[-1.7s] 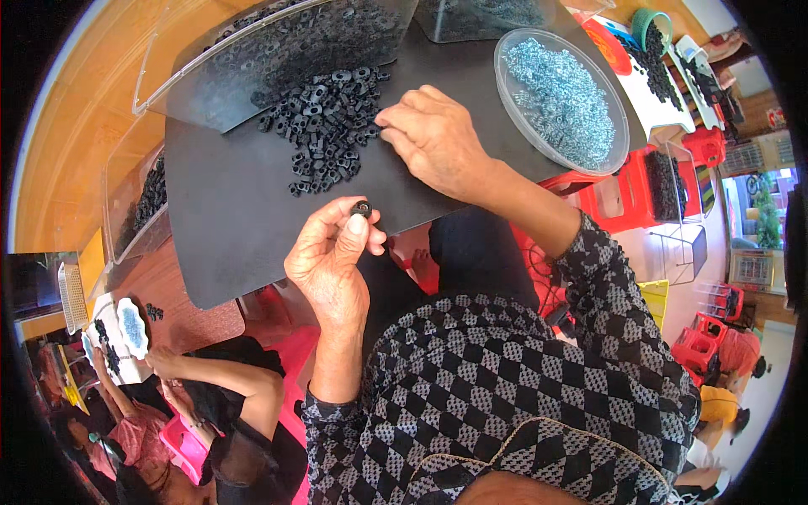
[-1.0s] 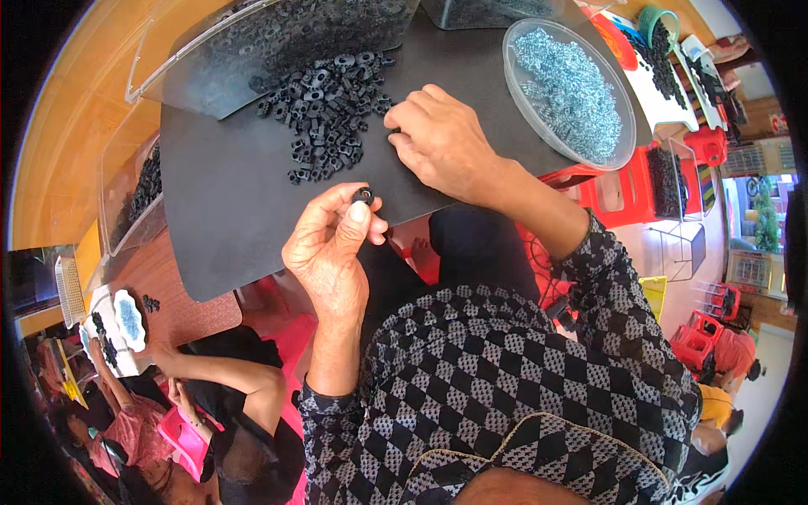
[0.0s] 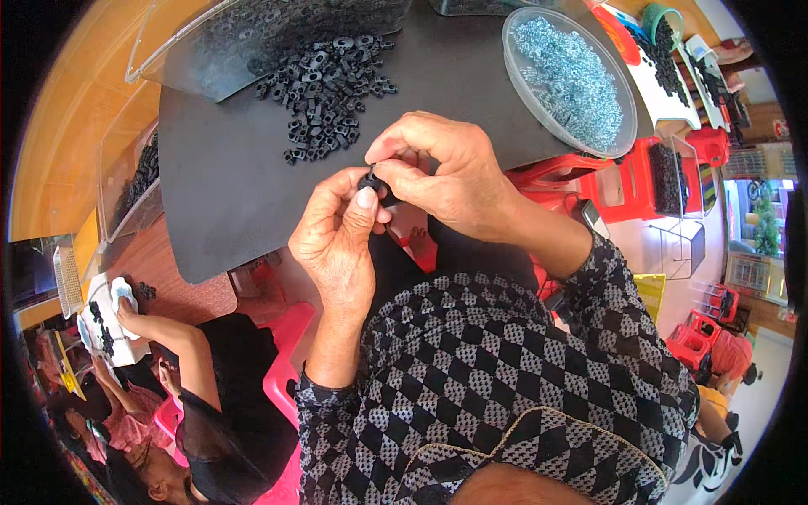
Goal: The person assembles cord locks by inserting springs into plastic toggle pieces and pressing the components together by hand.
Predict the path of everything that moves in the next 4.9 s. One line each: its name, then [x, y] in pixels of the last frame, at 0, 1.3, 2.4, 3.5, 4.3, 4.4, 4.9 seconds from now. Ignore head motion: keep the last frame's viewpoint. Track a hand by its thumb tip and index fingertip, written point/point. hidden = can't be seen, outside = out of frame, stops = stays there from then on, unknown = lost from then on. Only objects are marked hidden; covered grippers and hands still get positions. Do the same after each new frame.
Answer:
black cord lock plunger: [372, 170] [383, 193] [378, 182] hidden hidden hidden hidden
left hand: [368, 188]/[365, 170] [378, 203]/[364, 178] [369, 189]/[367, 176] [369, 180]/[382, 180] [352, 181]/[345, 158] [334, 187]/[326, 166] [296, 173]/[285, 151]
right hand: [386, 167]/[383, 156] [390, 191]/[413, 186] [391, 206]/[405, 192] [395, 194]/[393, 172] [481, 63]/[483, 21] [519, 6]/outside outside

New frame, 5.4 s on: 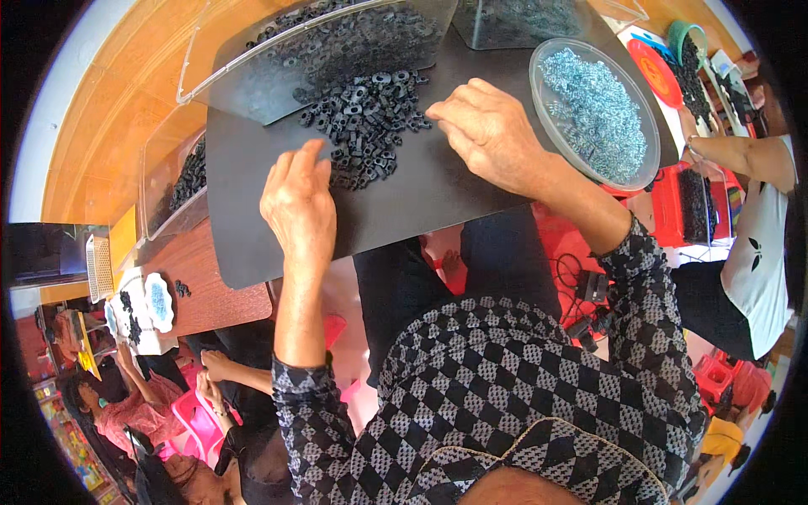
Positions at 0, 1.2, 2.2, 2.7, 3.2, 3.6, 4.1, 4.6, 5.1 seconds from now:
black cord lock housing: hidden [351, 124] [431, 190] [430, 183] [440, 179] [442, 177] [429, 183] [417, 189] [408, 182]
small metal spring: hidden hidden hidden hidden [515, 124] [446, 169] hidden hidden hidden
black cord lock plunger: hidden hidden hidden hidden hidden hidden hidden [420, 124] [421, 149]
left hand: [324, 167]/[318, 146] [344, 127]/[348, 118] [431, 192]/[425, 181] [429, 185]/[426, 175] [439, 182]/[438, 172] [442, 183]/[442, 170] [430, 186]/[427, 173] [421, 195]/[415, 183] [414, 186]/[408, 175]
right hand: [449, 130]/[440, 118] [429, 128]/[424, 117] [559, 124]/[558, 121] [554, 110]/[559, 107] [530, 115]/[522, 112] [461, 160]/[455, 158] [443, 203]/[442, 184] [424, 133]/[430, 123] [430, 154]/[432, 150]

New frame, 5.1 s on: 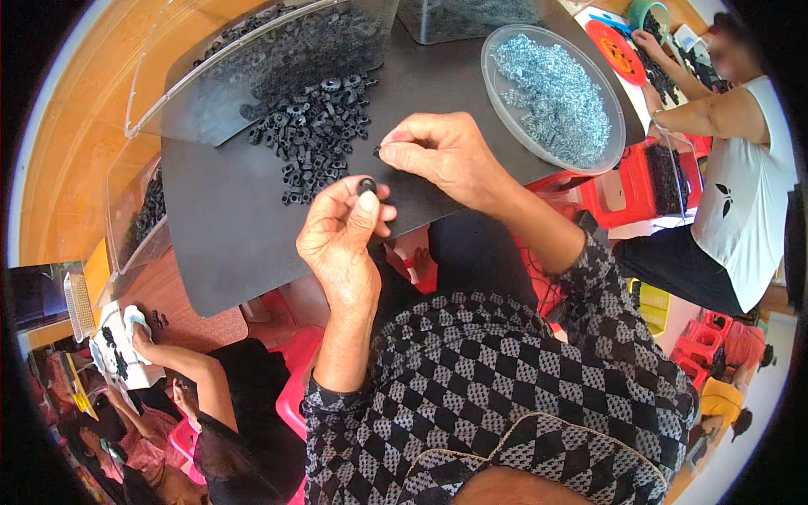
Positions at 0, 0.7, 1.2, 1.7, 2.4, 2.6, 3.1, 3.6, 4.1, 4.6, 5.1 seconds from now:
black cord lock housing: [366, 187] [358, 192] [371, 197] [372, 203] [376, 209] [376, 209] [372, 202] [376, 202] [376, 209] [374, 211] [378, 216]
black cord lock plunger: [377, 151] [370, 187] [380, 181] [378, 189] [382, 197] [385, 198] [390, 194] [383, 192] [382, 198] [382, 201] [388, 207]
left hand: [372, 190]/[366, 179] [363, 194]/[354, 182] [376, 206]/[370, 184] [376, 210]/[368, 189] [379, 214]/[372, 195] [382, 214]/[374, 196] [374, 208]/[369, 189] [381, 210]/[371, 187] [379, 215]/[370, 195] [379, 216]/[369, 197] [383, 220]/[376, 201]
right hand: [386, 155]/[388, 151] [383, 193]/[383, 181] [396, 175]/[394, 183] [390, 191]/[396, 186] [395, 202]/[404, 199] [397, 205]/[409, 200] [401, 194]/[415, 191] [393, 197]/[407, 193] [396, 201]/[396, 192] [395, 205]/[396, 193] [399, 216]/[419, 205]

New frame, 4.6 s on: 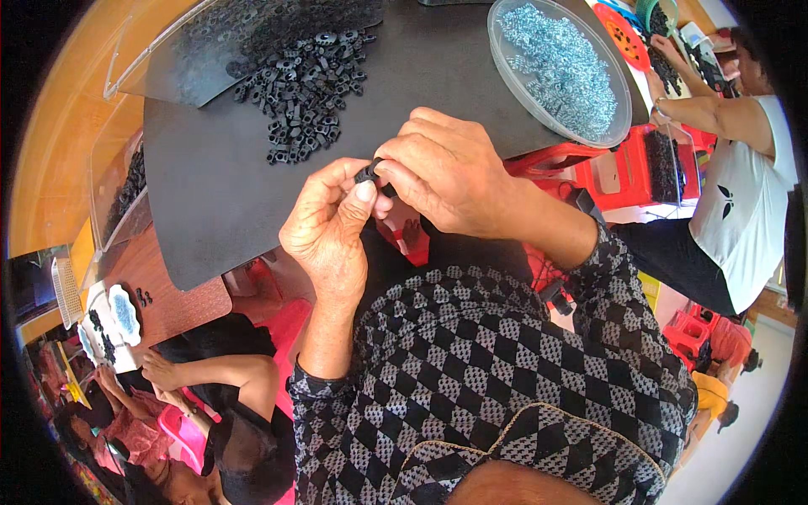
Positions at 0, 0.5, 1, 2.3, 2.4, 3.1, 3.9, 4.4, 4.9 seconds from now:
black cord lock housing: [365, 177] [369, 182] [368, 183] [374, 161] [375, 161] [379, 168] hidden hidden hidden
left hand: [370, 182]/[360, 161] [375, 187]/[367, 166] [376, 188]/[366, 168] [363, 165]/[367, 153] [362, 165]/[367, 154] [367, 173]/[373, 162] [661, 504]/[668, 485] unknown
right hand: [389, 169]/[390, 157] [393, 182]/[416, 171] [394, 195]/[405, 179] [389, 176]/[386, 138] [388, 176]/[386, 138] [392, 175]/[385, 144] outside outside [339, 77]/[322, 69]

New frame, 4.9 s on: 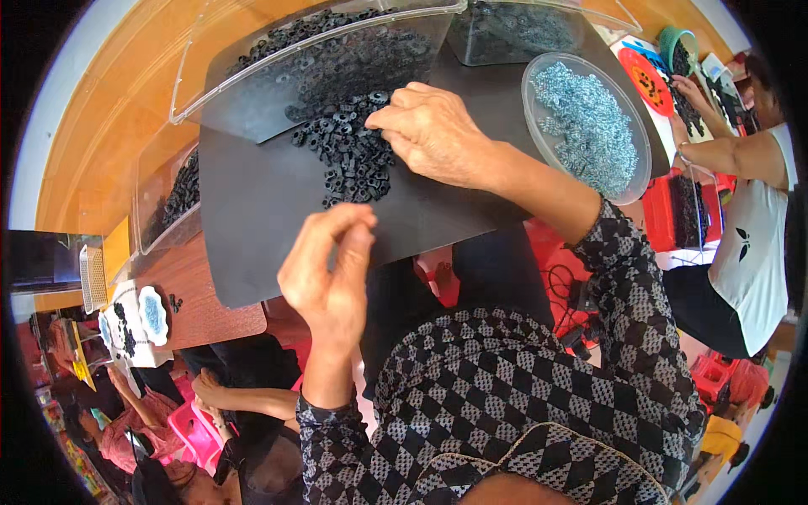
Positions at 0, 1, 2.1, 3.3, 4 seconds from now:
black cord lock housing: hidden hidden [396, 211] [391, 216] [416, 210]
left hand: [360, 227]/[358, 212] [329, 194]/[322, 185] [399, 217]/[393, 203] [392, 221]/[383, 208] [418, 218]/[412, 199]
right hand: [392, 132]/[377, 123] [352, 150]/[358, 138] [416, 131]/[419, 126] [525, 121]/[524, 115] [467, 183]/[479, 176]

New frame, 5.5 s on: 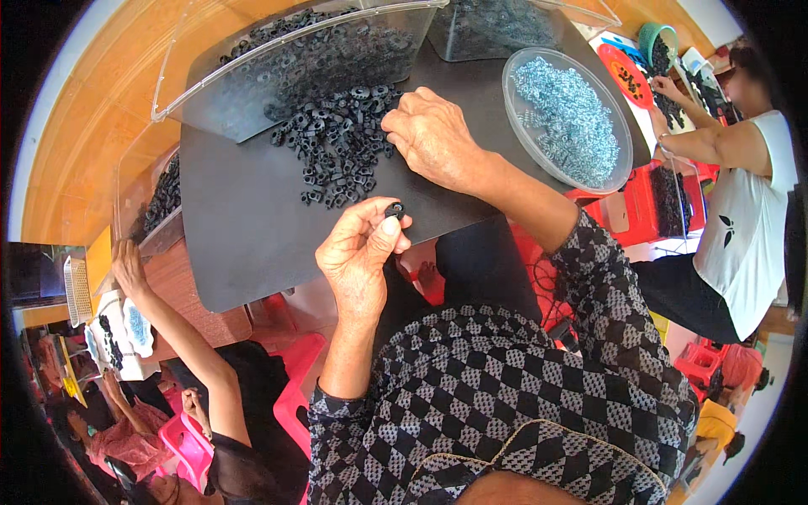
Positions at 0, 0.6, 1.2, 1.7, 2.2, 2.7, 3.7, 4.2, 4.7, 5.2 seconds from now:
black cord lock housing: [394, 211] [392, 210] [389, 205] [389, 208] [395, 212] [391, 214] [395, 225] stops
black cord lock plunger: hidden [409, 149] [400, 186] [398, 195] [402, 198] [400, 205] [403, 214] [402, 218] [404, 220] [409, 221]
left hand: [395, 217]/[390, 200] [394, 216]/[389, 200] [391, 212]/[385, 191] [392, 215]/[384, 195] [397, 218]/[397, 201] [393, 220]/[388, 202] [401, 231]/[393, 212] stops
right hand: [395, 135]/[396, 130] [414, 151]/[406, 134] [411, 187]/[405, 180] [409, 202]/[403, 191] [413, 210]/[408, 200] [410, 209]/[416, 198] [413, 217]/[423, 210] [416, 233]/[434, 218] [417, 239]/[424, 223] [419, 236]/[434, 222]

